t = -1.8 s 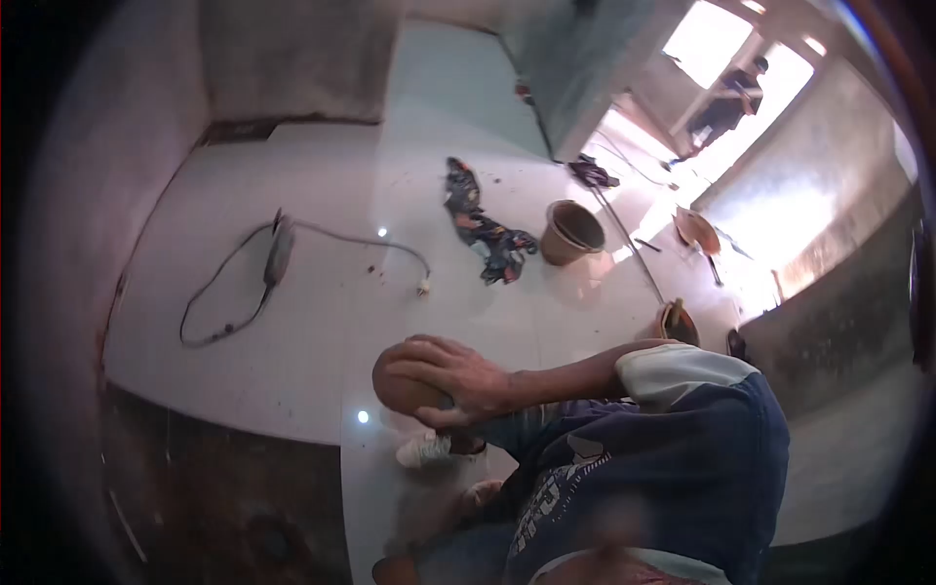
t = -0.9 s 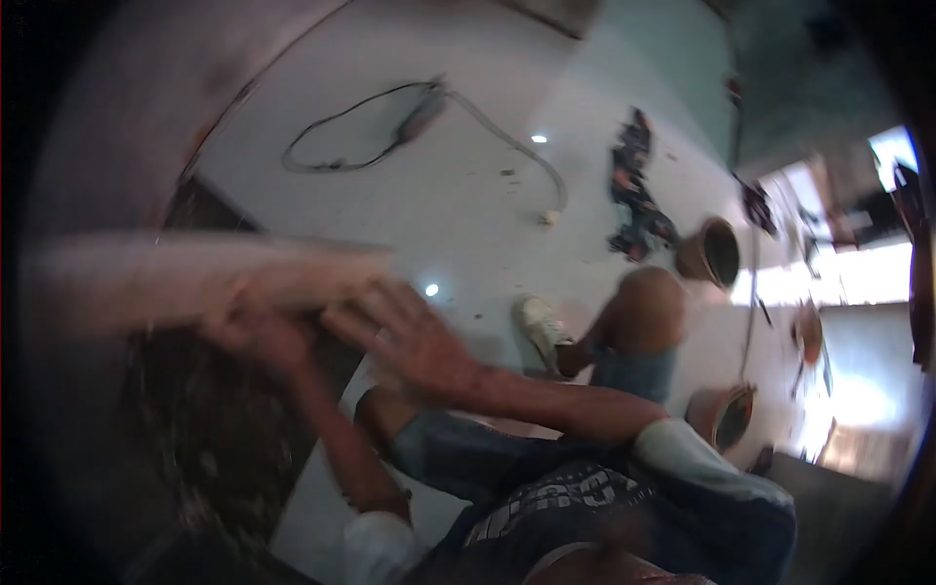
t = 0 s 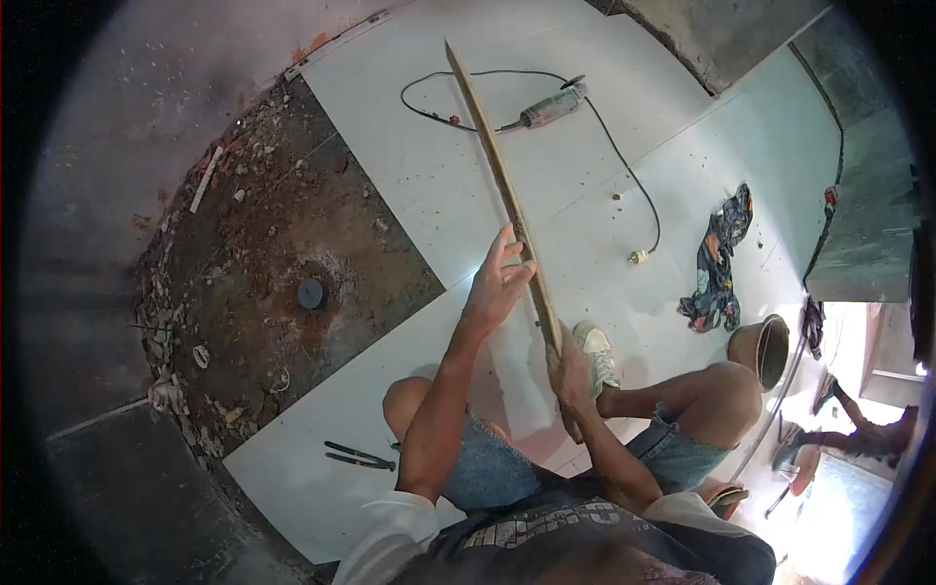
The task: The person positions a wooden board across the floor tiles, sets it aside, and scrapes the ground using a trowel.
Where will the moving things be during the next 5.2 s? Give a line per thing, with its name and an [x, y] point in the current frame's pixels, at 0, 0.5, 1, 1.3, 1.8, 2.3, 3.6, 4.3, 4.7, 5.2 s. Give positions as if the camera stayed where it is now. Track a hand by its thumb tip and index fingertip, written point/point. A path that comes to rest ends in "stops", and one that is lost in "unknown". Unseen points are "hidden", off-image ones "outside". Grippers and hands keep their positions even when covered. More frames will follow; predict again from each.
long wooden board: [521, 234] [554, 295] [576, 304] [568, 282] [524, 251] [534, 265] [613, 326] [539, 311] [547, 305] [522, 267]
angle grinder with black cord: [553, 108] [553, 108] [553, 108] [545, 94] [545, 89] [559, 94] [559, 94] [558, 95] [548, 88] [548, 88]
left hand: [533, 264]/[502, 228] [476, 237]/[443, 208] [449, 233]/[423, 212] [443, 238]/[417, 216] [396, 266]/[368, 245] [426, 256]/[396, 237] [515, 235]/[479, 214] [460, 245]/[423, 226] [450, 248]/[416, 229] [356, 291]/[324, 278]
right hand: [549, 347]/[558, 319] [602, 398]/[602, 369] [624, 453]/[629, 431] [592, 358]/[592, 334] [530, 334]/[542, 307] [531, 327]/[548, 308] [578, 394]/[600, 385] [539, 367]/[551, 337] [555, 381]/[566, 353] [531, 311]/[536, 281]

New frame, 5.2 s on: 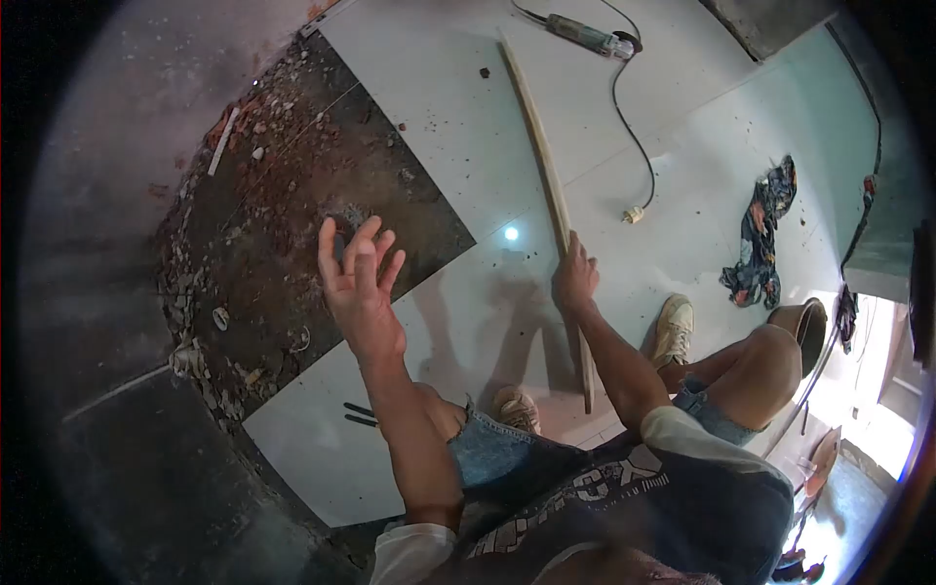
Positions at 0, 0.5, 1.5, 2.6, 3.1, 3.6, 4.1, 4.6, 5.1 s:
long wooden board: [560, 219] [478, 250] [463, 260] [446, 274] [560, 228] [490, 225] [558, 199] [483, 210] [546, 237]
left hand: [366, 235]/[333, 224] [341, 244]/[314, 234] [332, 257]/[302, 251] [498, 267]/[505, 234] [482, 245]/[484, 216] [509, 253]/[510, 218] [469, 261]/[464, 228] [475, 262]/[467, 227] [466, 252]/[460, 221]
right hand: [568, 269]/[575, 236] [528, 313]/[521, 282] [484, 291]/[479, 263] [495, 326]/[496, 304] [568, 283]/[582, 255] [506, 260]/[504, 240] [570, 242]/[574, 214] [506, 246]/[500, 216] [557, 285]/[567, 259]

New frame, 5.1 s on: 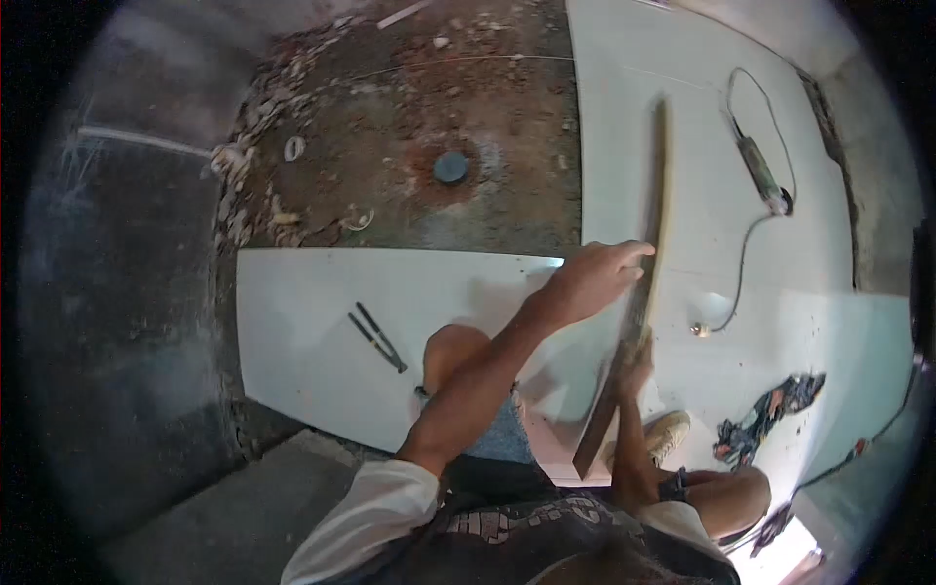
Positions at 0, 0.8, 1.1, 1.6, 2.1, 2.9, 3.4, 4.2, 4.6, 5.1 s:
long wooden board: [648, 300] [678, 316] [678, 316] [678, 316] [678, 316] hidden hidden hidden hidden hidden
trowel with wooden handle: [307, 221] [307, 221] [307, 221] [307, 221] [307, 221] [307, 221] [307, 221] [307, 221] [304, 217] [314, 200]
left hand: [638, 274]/[646, 247] [654, 281]/[666, 262] [643, 275]/[652, 253] [372, 357]/[360, 350] [363, 364]/[364, 358] [410, 375]/[390, 382] [422, 378]/[395, 381] [407, 379]/[378, 380] stops
right hand: [627, 342]/[646, 327] [672, 350]/[691, 331] [692, 301]/[693, 280] [893, 246]/[893, 213] [536, 132]/[504, 124] [330, 237]/[310, 242] [352, 234]/[339, 242] [320, 224]/[308, 222] [316, 217]/[308, 216] [319, 207]/[312, 204]

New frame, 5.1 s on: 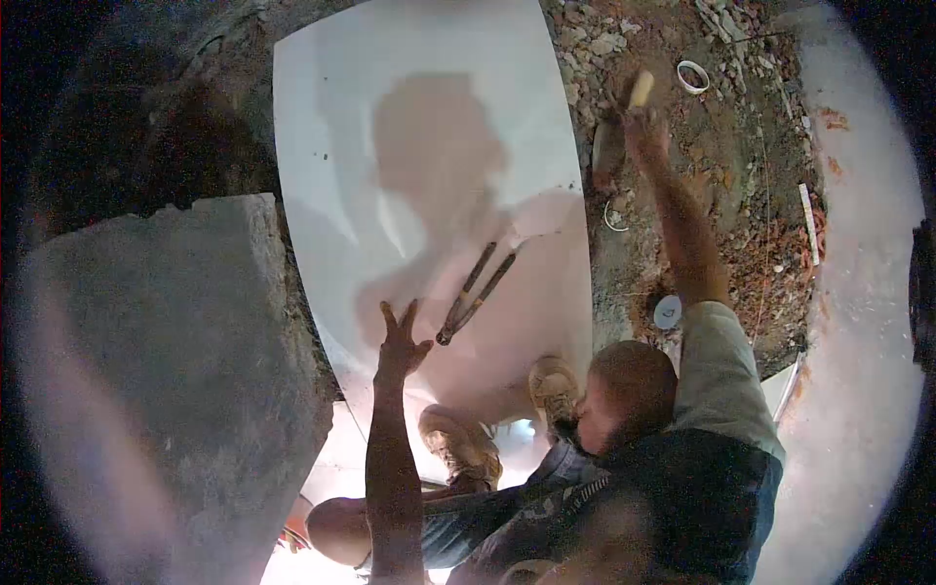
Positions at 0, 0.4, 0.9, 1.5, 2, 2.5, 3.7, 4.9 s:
trowel with wooden handle: [633, 117] [665, 186] [626, 216] [636, 222] [733, 159] [656, 178] [709, 148] [602, 161]
left hand: [430, 344]/[410, 298] [427, 344]/[411, 298] [426, 345]/[410, 297] [424, 342]/[407, 297] [421, 348]/[406, 303] [418, 342]/[404, 301] [468, 298]/[448, 253] [461, 307]/[448, 262]
right hand: [626, 130]/[626, 113] [671, 189]/[679, 173] [635, 236]/[637, 221] [649, 237]/[647, 216] [733, 168]/[735, 152] [648, 204]/[660, 192] [707, 132]/[690, 133] [605, 192]/[615, 163]

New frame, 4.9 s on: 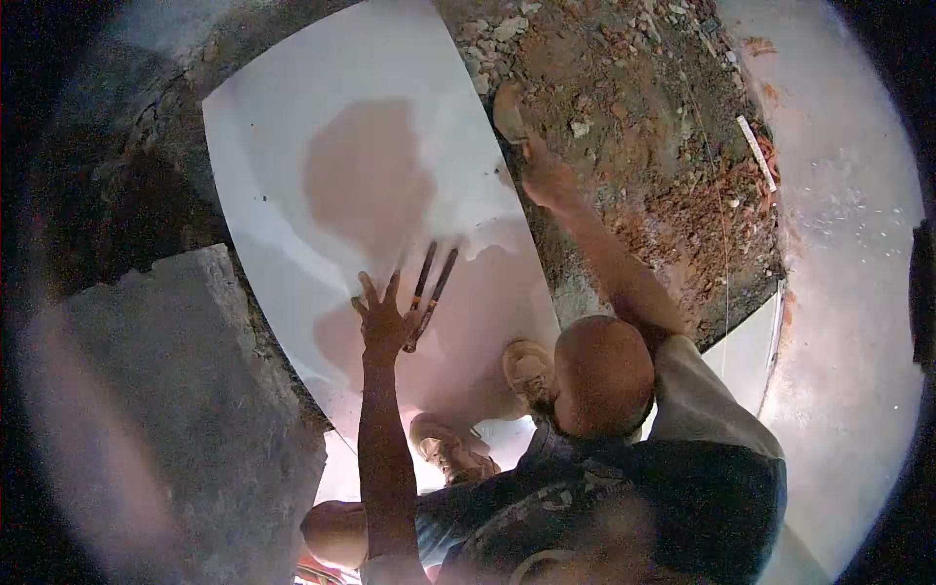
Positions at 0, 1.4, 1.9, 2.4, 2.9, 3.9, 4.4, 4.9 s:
trowel with wooden handle: [519, 139] [465, 181] [528, 212] [546, 247] [515, 193] [625, 124] [504, 237] [594, 193]
left hand: [416, 312]/[393, 270] [378, 342]/[355, 308] stops
right hand: [529, 168]/[534, 138] [440, 199]/[431, 213] [543, 267]/[530, 277] [559, 258]/[545, 273] [534, 194]/[525, 213] [607, 170]/[624, 147] [541, 250]/[529, 226] [594, 213]/[595, 187]

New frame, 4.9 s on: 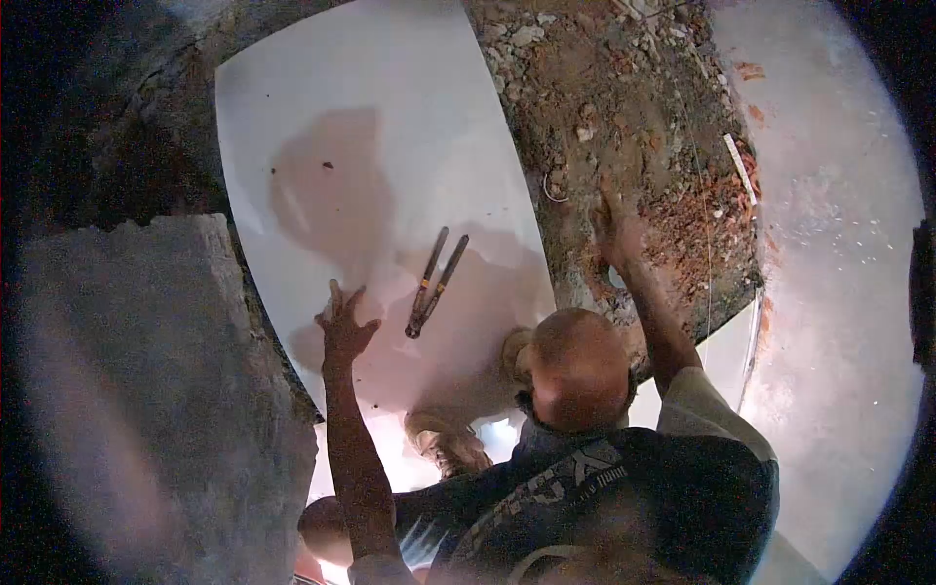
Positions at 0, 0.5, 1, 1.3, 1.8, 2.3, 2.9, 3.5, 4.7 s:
trowel with wooden handle: [601, 190] [513, 162] [470, 235] [543, 160] [516, 168] [534, 197] [566, 197] [550, 59] [484, 157]
right hand: [600, 208]/[601, 185] [526, 165]/[508, 176] [488, 240]/[475, 248] [545, 190]/[555, 175] [520, 199]/[524, 172] [560, 242]/[560, 217] [585, 204]/[582, 191] [565, 89]/[559, 70] [499, 191]/[507, 165]

